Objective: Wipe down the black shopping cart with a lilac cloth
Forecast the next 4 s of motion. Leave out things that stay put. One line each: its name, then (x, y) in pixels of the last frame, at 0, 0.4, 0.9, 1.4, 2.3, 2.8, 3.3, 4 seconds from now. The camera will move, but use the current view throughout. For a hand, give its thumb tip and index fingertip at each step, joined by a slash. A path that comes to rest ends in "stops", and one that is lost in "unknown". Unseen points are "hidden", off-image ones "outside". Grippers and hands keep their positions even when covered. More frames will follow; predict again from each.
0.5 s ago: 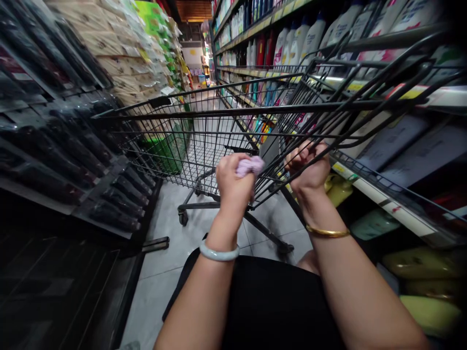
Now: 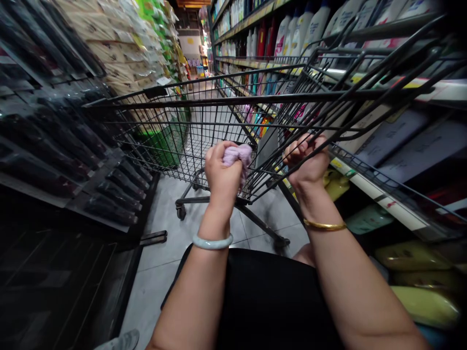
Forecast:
lilac cloth: (236, 153) (225, 147) (265, 158) (249, 159) (266, 162) (232, 158) (241, 158) (231, 159)

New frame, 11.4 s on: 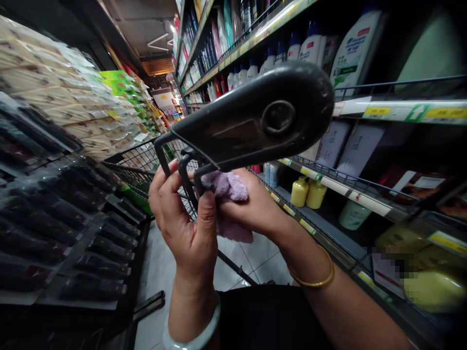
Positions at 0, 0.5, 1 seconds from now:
lilac cloth: (228, 194) (232, 192) (243, 194)
left hand: (207, 194)/(193, 171) (208, 195)/(192, 172) (217, 198)/(191, 172)
right hand: (212, 203)/(215, 179) (215, 199)/(213, 176) (224, 188)/(225, 160)

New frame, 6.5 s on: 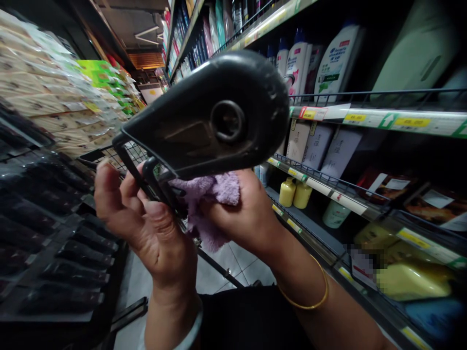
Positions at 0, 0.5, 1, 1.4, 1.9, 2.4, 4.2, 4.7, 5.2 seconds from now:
black shopping cart: (182, 160) (182, 161) (181, 162) (182, 162) (180, 162) (181, 162) (210, 133) (217, 118) hidden
lilac cloth: (209, 197) (204, 196) (202, 199) (201, 203) (201, 212) (200, 209) (225, 198) hidden hidden
right hand: (193, 202)/(191, 161) (191, 201)/(182, 175) (195, 203)/(184, 181) (196, 206)/(188, 189) (198, 216)/(191, 203) (195, 214)/(189, 197) (194, 194)/(200, 171) unknown

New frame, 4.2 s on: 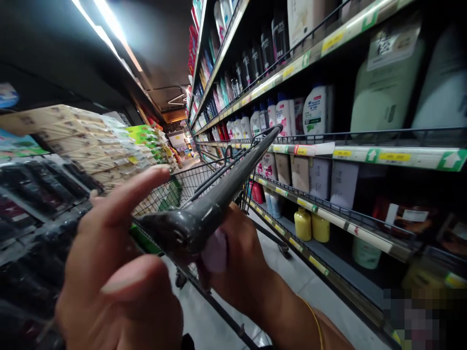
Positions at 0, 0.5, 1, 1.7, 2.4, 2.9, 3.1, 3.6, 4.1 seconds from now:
black shopping cart: (204, 199) (194, 214) (137, 300) hidden outside outside outside (146, 303) (131, 280)
lilac cloth: (215, 251) (280, 247) hidden (13, 317) (96, 252) (156, 233) (40, 248) (174, 200) hidden
right hand: (192, 248)/(195, 231) (267, 253)/(278, 216) unknown

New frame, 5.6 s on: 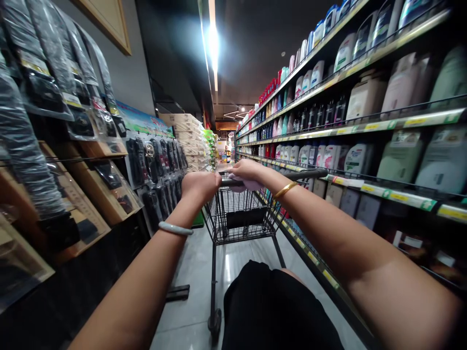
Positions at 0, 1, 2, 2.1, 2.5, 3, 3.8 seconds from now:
lilac cloth: (250, 183) (265, 179) (270, 187) (269, 186) (263, 180) (279, 178) (298, 179)
left hand: (216, 174)/(209, 184) (208, 178)/(200, 191) (207, 179)/(198, 192) (206, 179)/(197, 191) (209, 178)/(199, 190) stops
right hand: (227, 170)/(234, 177) (220, 173)/(226, 179) (248, 169)/(253, 178) unknown

